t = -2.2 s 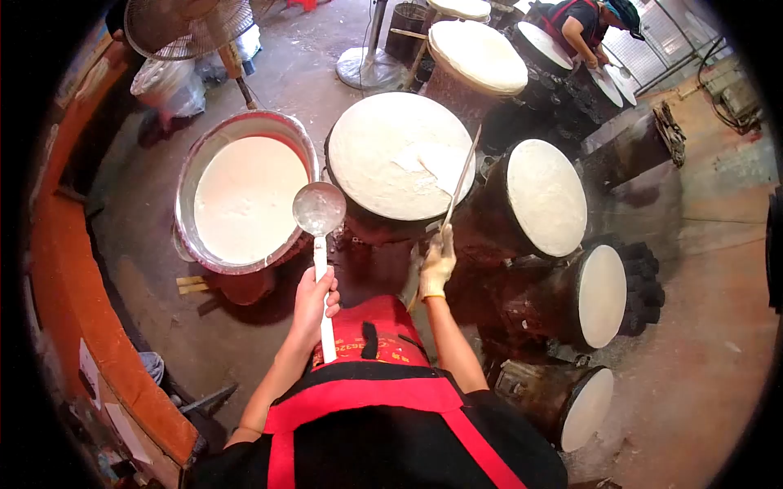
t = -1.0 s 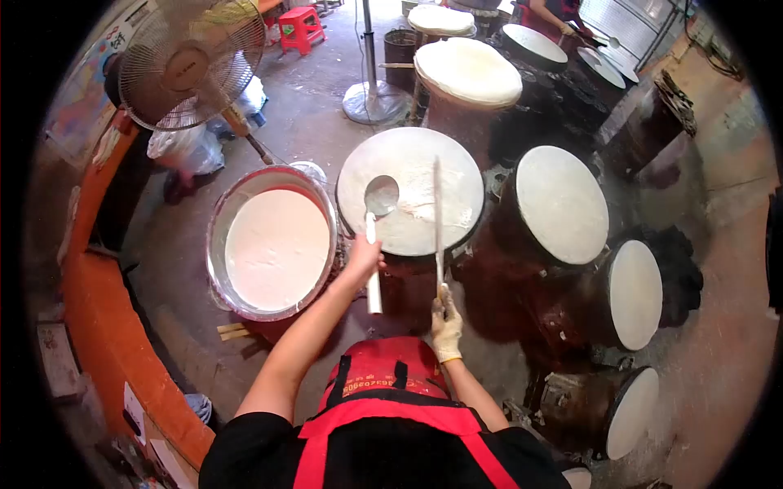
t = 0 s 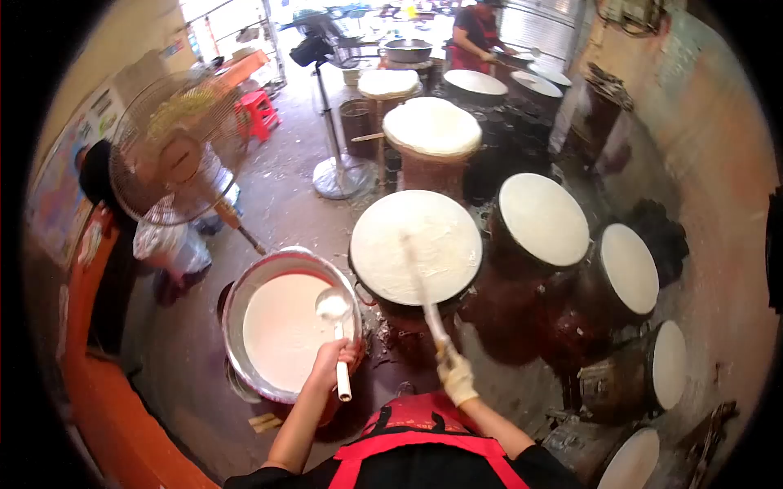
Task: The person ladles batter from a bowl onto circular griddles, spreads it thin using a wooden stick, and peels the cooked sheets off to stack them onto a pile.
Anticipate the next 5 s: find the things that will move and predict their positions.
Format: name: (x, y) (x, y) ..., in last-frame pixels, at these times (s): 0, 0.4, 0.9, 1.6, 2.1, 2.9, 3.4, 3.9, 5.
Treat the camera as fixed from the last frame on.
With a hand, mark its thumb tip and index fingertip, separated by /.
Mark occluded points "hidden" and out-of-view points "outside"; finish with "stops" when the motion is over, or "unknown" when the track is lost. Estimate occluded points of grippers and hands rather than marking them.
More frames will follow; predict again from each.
metal ladle with white handle: (339, 333) (454, 330) (586, 392) (657, 387) (657, 420) (613, 457) (419, 405) (273, 340) (132, 275)
long flat wooden stick: (428, 306) (552, 349) (631, 418) (672, 435) hidden outside (531, 343) (298, 315) (247, 271)
thin round cooked sheet: (630, 461) (630, 461) (630, 461) (626, 477) hidden outside outside stops
left hand: (349, 338)/(349, 342) (454, 341)/(453, 343) (583, 391)/(582, 398) (654, 382)/(647, 388) (657, 415)/(654, 421) (615, 455)/(612, 459) (407, 402)/(419, 406) (298, 362)/(293, 350) (130, 270)/(139, 277)
right hand: (445, 356)/(445, 344) (526, 381)/(536, 375) (601, 452)/(605, 455) (651, 456)/(647, 461) unknown

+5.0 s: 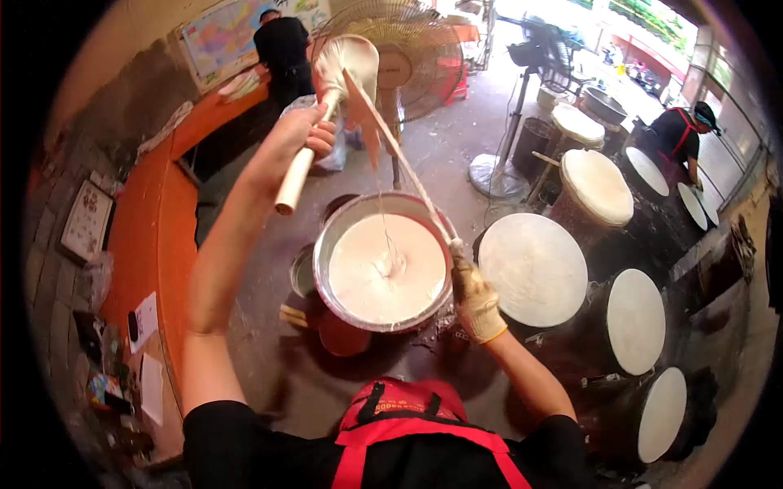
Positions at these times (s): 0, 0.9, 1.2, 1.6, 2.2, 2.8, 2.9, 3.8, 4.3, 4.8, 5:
metal ladle with white handle: (325, 110) outside hidden hidden hidden outside outside outside outside outside outside
long flat wooden stick: (416, 183) outside outside outside outside outside outside outside outside outside outside
left hand: (326, 105)/(330, 116) outside unknown
right hand: (460, 283)/(458, 247) outside outside outside outside outside outside outside outside outside outside

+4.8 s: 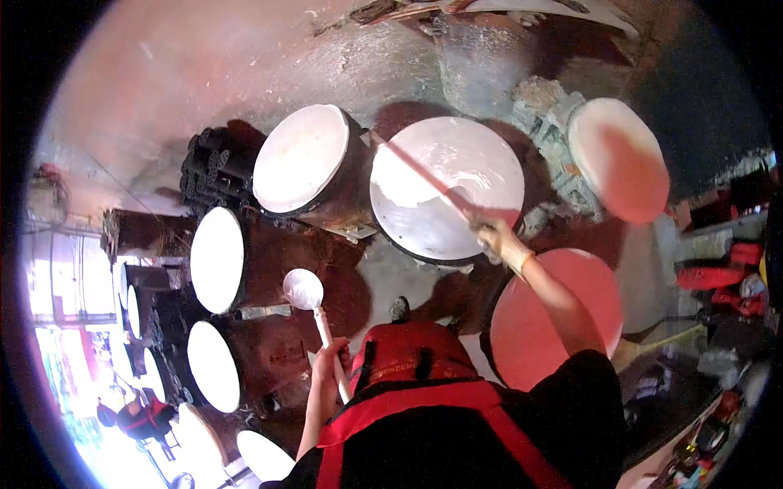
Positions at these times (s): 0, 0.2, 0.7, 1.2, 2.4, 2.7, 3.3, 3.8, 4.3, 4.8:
metal ladle with white handle: (322, 324) (319, 312) (292, 303) (244, 339) (295, 320) (321, 323) (336, 317) (400, 256) (336, 281) (318, 306)
long flat wooden stick: (438, 189) (461, 237) (424, 296) (354, 197) (400, 265) (482, 243) (487, 250) (457, 260) (445, 267) (457, 293)
left hand: (341, 340)/(344, 342) (336, 328)/(338, 331) (296, 325)/(302, 320) (252, 353)/(258, 346) (305, 343)/(314, 338) (336, 350)/(339, 347) (335, 331)/(343, 330) (403, 267)/(402, 265) (338, 280)/(340, 285) (319, 311)/(322, 310)
right hand: (480, 233)/(476, 227) (502, 284)/(495, 280) (416, 345)/(426, 332) (348, 199)/(355, 194) (412, 292)/(412, 286) (472, 273)/(476, 264) (469, 281)/(476, 268) (447, 313)/(455, 299) (444, 322)/(452, 308) (459, 370)/(470, 352)

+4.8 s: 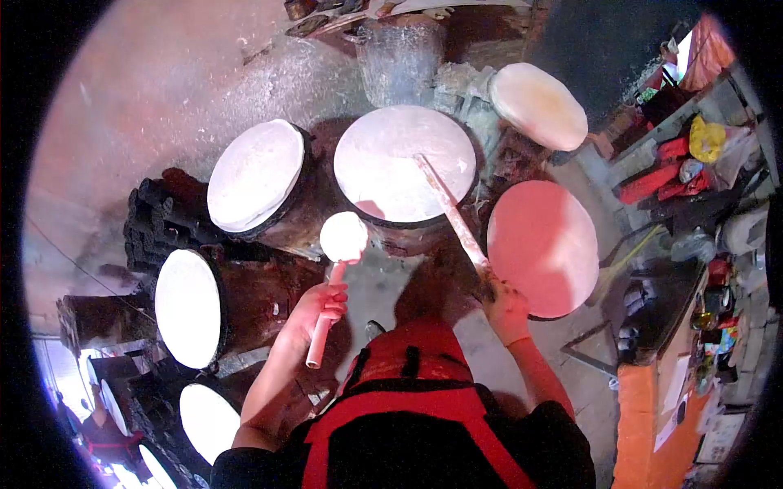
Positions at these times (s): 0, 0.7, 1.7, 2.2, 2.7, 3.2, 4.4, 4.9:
metal ladle with white handle: (334, 281) (307, 298) (200, 305) (179, 270) (194, 191) (191, 165) (207, 142) (182, 232)
long flat wooden stick: (459, 226) (390, 237) (226, 228) (272, 33) (599, 42) (586, 145) (273, 162) (257, 176)
thin round cooked sheet: (256, 175) (256, 175) (256, 175) (262, 78) (517, 10) (538, 106) stops
left hand: (338, 286)/(339, 285) (307, 297)/(313, 300) (203, 305)/(205, 305) (183, 268)/(184, 271) (183, 199)/(183, 193) (186, 166)/(186, 169) (201, 155)/(200, 153) (187, 232)/(189, 233)
right hand: (489, 297)/(492, 273) (428, 289)/(430, 276) (251, 217)/(243, 204) (278, 54)/(284, 52) (575, 41)/(576, 47) (567, 140)/(565, 145) (276, 190)/(279, 175) (258, 190)/(262, 178)

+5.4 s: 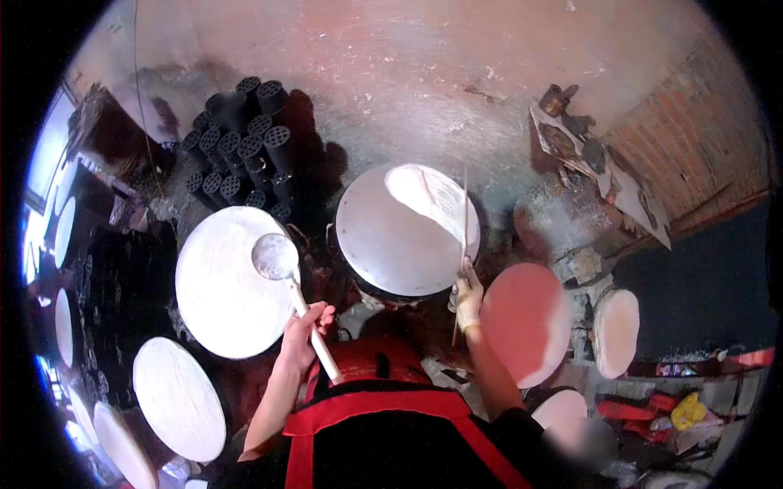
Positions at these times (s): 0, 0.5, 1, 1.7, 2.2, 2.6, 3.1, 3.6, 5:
metal ladle with white handle: (297, 300) (310, 325) (319, 342) (342, 376) (305, 349) (249, 390) (262, 395) (307, 393) (363, 374)
long flat wooden stick: (464, 251) (471, 241) (447, 230) (443, 271) (447, 317) (327, 241) (394, 312) (426, 312) (456, 287)
left hand: (318, 303)/(322, 305) (330, 329)/(335, 324) (340, 337)/(344, 340) (360, 371)/(363, 368) (319, 358)/(323, 354) (267, 405)/(270, 394) (278, 404)/(283, 401) (324, 400)/(328, 395) (379, 385)/(375, 385)
right hand: (455, 275)/(457, 262) (464, 259)/(463, 246) (469, 255)/(462, 242) (495, 292)/(483, 282) (476, 355)/(460, 351) (324, 260)/(323, 253) (390, 337)/(393, 328) (434, 335)/(425, 336) (451, 309)/(452, 297)

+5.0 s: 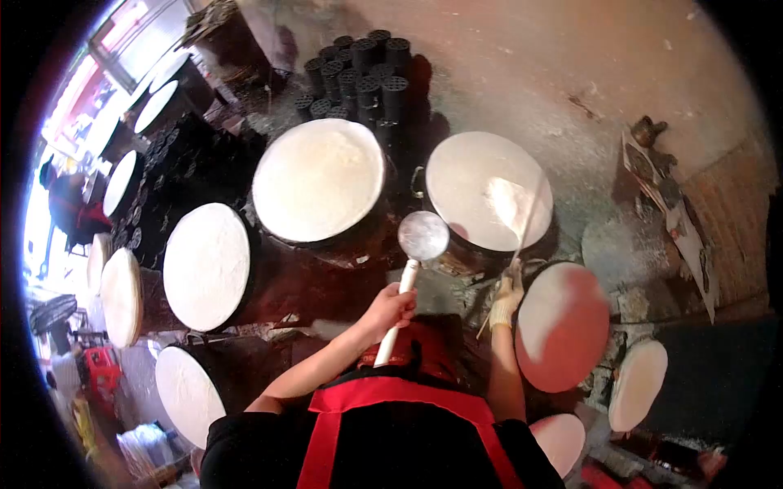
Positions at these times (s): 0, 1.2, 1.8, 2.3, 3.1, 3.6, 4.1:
metal ladle with white handle: (407, 276) (433, 238) (251, 267) (217, 315) (194, 438) (189, 466) (191, 478)
long flat wooden stick: (516, 251) (510, 241) (396, 167) (323, 103) (89, 255) (77, 317) (124, 358)
thin round cooked sheet: (318, 180) (318, 180) (318, 180) (314, 181) (128, 280) (76, 286) (98, 318)
left hand: (418, 293)/(412, 293) (439, 237)/(435, 241) (257, 269)/(260, 269) (216, 316)/(221, 309) (195, 433)/(197, 434) (189, 463)/(191, 462) (192, 481)/(189, 474)
right hand: (505, 270)/(509, 260) (503, 288)/(501, 277) (399, 219)/(409, 211) (359, 128)/(365, 128) (106, 210)/(101, 201) (68, 279)/(68, 279) (119, 331)/(118, 330)

